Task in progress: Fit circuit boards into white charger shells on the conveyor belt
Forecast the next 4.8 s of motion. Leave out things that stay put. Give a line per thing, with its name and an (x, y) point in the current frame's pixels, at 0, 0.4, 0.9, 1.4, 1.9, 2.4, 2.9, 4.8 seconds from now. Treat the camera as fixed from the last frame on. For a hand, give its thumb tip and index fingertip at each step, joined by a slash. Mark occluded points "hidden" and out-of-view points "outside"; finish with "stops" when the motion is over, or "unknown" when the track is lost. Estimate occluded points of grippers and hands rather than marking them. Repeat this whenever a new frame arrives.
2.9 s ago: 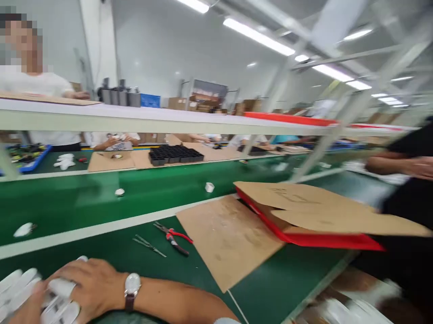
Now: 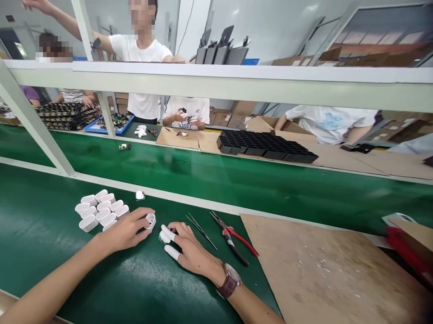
white charger shell: (150, 221) (153, 222) (153, 224) (158, 229) (159, 232) (164, 234) (165, 236) (163, 178)
left hand: (148, 228)/(147, 231) (154, 229)/(159, 219) (153, 234)/(158, 211) (156, 235)/(162, 212) (158, 239)/(166, 218) (162, 245)/(166, 222) (160, 244)/(166, 220) (120, 175)/(119, 167)
right hand: (168, 247)/(164, 240) (177, 249)/(165, 233) (173, 251)/(165, 230) (176, 241)/(172, 227) (177, 244)/(171, 243) (168, 248)/(165, 237) (166, 242)/(162, 235) (172, 225)/(170, 216)

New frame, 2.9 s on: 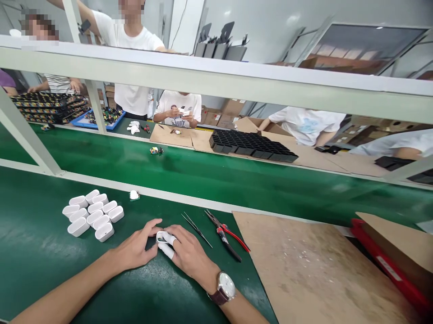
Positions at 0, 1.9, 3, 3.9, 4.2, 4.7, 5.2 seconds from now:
white charger shell: (163, 238) (161, 178) stops
white charger shell: (104, 232) (104, 232) (144, 224) (141, 233) (150, 232) (148, 240) (149, 235)
circuit board with white cap: (135, 194) (135, 194) (165, 230) (165, 229) (160, 233) (161, 231) (158, 236)
left hand: (156, 245)/(162, 220) (114, 174)/(111, 166) (157, 233)/(151, 230) (149, 254)/(150, 214) (150, 242)/(154, 215) (156, 259)/(157, 234) (156, 241)/(156, 224)
right hand: (162, 243)/(158, 236) (167, 225)/(165, 215) (172, 239)/(161, 227) (169, 238)/(166, 223) (167, 238)/(158, 224) (168, 237)/(163, 219) (174, 244)/(164, 226)

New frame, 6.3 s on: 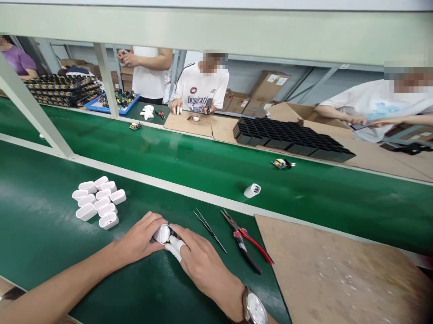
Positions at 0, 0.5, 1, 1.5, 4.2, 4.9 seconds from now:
white charger shell: (160, 234) (159, 243) (158, 243) (155, 235) hidden (215, 186)
circuit board with white cap: (41, 136) hidden hidden hidden hidden (122, 154)
right hand: (185, 244)/(175, 251) (168, 243)/(159, 233) (167, 244)/(157, 237) (172, 233)/(167, 222) unknown

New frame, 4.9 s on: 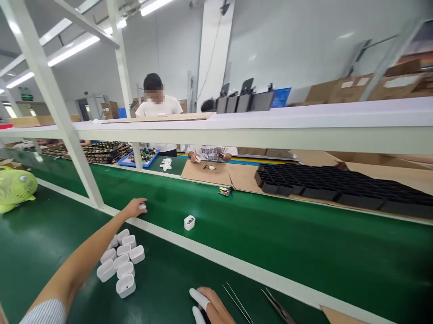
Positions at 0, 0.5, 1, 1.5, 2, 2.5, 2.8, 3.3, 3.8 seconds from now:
white charger shell: (126, 285) (126, 285) (123, 286) (165, 286) (167, 294) (165, 295) (161, 290) (167, 298) (166, 301)
circuit board with white cap: (143, 207) (186, 302) (186, 302) (184, 294) (185, 299) (176, 301) (180, 293) (175, 304) (173, 303)
left hand: (154, 205)/(153, 203) (174, 273)/(176, 252) (127, 298)/(122, 299) (169, 287)/(168, 293) (173, 319)/(173, 286) (165, 309)/(175, 274) (170, 309)/(178, 285) (171, 316)/(172, 267) (172, 317)/(172, 268)

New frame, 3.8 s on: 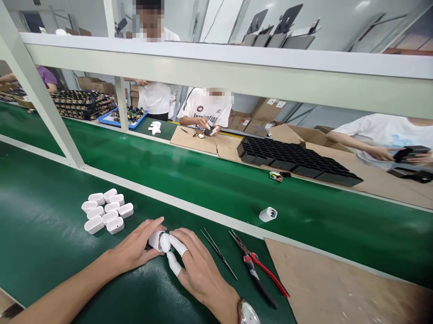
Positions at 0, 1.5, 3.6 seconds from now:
white charger shell: (156, 240) (164, 243) (188, 184)
left hand: (161, 250)/(163, 218) (161, 252)/(167, 245) (117, 212)/(114, 207)
right hand: (175, 251)/(166, 237) (180, 235)/(174, 223) (178, 240)/(170, 228)

